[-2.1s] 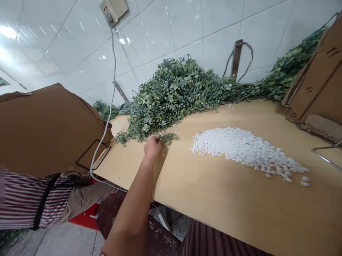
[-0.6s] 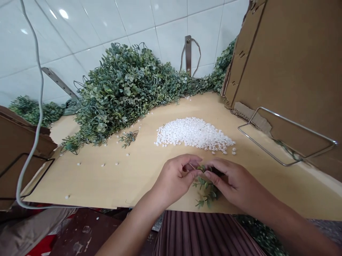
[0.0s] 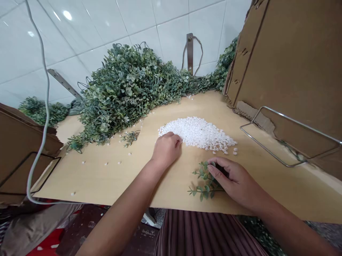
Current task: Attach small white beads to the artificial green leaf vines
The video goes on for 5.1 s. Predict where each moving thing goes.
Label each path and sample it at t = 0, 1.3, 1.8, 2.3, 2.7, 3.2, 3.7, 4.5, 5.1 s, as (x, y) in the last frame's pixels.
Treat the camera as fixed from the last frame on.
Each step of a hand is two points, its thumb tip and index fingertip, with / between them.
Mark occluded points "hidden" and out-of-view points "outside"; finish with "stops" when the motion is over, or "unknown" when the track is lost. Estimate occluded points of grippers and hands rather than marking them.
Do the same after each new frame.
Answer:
green artificial leaf sprig: (205, 182) (199, 189) (199, 190) (204, 197) (206, 199) (205, 199) (203, 196) (200, 194) (200, 195)
left hand: (177, 143)/(181, 145) (200, 169)/(199, 167) (202, 169)/(198, 166) (206, 169)/(201, 168) (205, 169)/(202, 170) (205, 170)/(204, 169) (205, 169)/(203, 167) (205, 169)/(202, 166) (209, 171)/(205, 171)
right hand: (208, 166)/(207, 173) (202, 171)/(203, 180) (202, 172)/(203, 181) (203, 173)/(204, 185) (203, 172)/(206, 187) (202, 173)/(207, 186) (203, 168)/(208, 185) (203, 171)/(204, 185) (204, 172)/(202, 184)

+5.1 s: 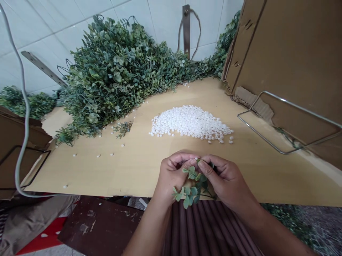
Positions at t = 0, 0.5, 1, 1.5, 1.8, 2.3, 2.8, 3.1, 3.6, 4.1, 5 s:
small white bead: (197, 160) (196, 160) (197, 162) (196, 159) (195, 160) (191, 164) (194, 167) (193, 166) (194, 164) (195, 160) hidden
left hand: (203, 160)/(199, 160) (202, 161)/(200, 158) (204, 164)/(202, 161) (201, 163)/(197, 157) (198, 162)/(196, 159) (196, 164)/(194, 162) (200, 168)/(198, 166) (198, 168)/(195, 165) (198, 165)/(198, 163) (192, 170)/(193, 159) (197, 165)/(203, 160)
right hand: (197, 161)/(195, 173) (200, 159)/(203, 174) (198, 160)/(198, 173) (198, 157)/(203, 174) (197, 164)/(196, 174) (196, 168)/(196, 176) (196, 169)/(196, 179) (195, 169)/(194, 177) (195, 167)/(198, 177) (197, 163)/(199, 174) (195, 169)/(190, 166)

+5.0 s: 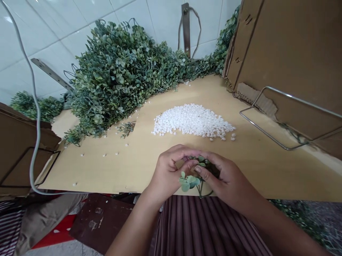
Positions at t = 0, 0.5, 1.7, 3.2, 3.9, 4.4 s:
green artificial leaf sprig: (196, 178) (193, 170) (205, 173) (206, 174) (207, 176) (207, 177)
small white bead: hidden (175, 134) (193, 157) (198, 161) hidden hidden
left hand: (198, 162)/(204, 157) (170, 134)/(172, 132) (198, 158)/(195, 154) (205, 164)/(201, 160) (207, 165)/(203, 165) (208, 166)/(204, 165)
right hand: (196, 166)/(192, 164) (200, 161)/(203, 174) (203, 162)/(204, 173) (208, 165)/(205, 172) (207, 167)/(208, 178) (207, 166)/(205, 176)

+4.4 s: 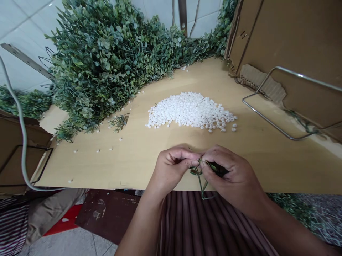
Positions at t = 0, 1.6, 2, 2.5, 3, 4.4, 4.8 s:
green artificial leaf sprig: (205, 173) (205, 183) (193, 185) (203, 188) (202, 183) stops
left hand: (206, 161)/(202, 160) (199, 157)/(193, 157) (190, 151)/(188, 152) (179, 139)/(180, 138) (171, 128)/(173, 129) (188, 149)/(196, 146) (188, 150)/(198, 146)
right hand: (205, 161)/(203, 172) (260, 171)/(245, 199) (187, 159)/(181, 156) (195, 148)/(195, 162) (196, 150)/(199, 162) (199, 153)/(205, 167) (200, 153)/(204, 167)

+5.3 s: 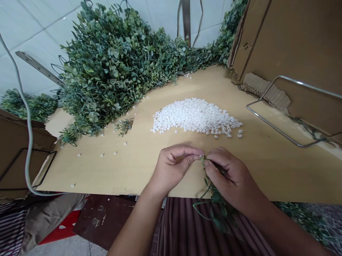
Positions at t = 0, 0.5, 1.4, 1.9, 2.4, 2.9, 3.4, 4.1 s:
green artificial leaf sprig: (214, 196) (213, 194) (207, 190) (209, 190) (209, 190) (210, 192) (211, 193) (213, 195)
left hand: (200, 155)/(205, 156) (203, 157)/(202, 154) (202, 155)/(199, 149) (203, 156)/(202, 150) (203, 155)/(202, 150) (202, 158)/(205, 154) (204, 156)/(202, 154) (204, 159)/(200, 158)

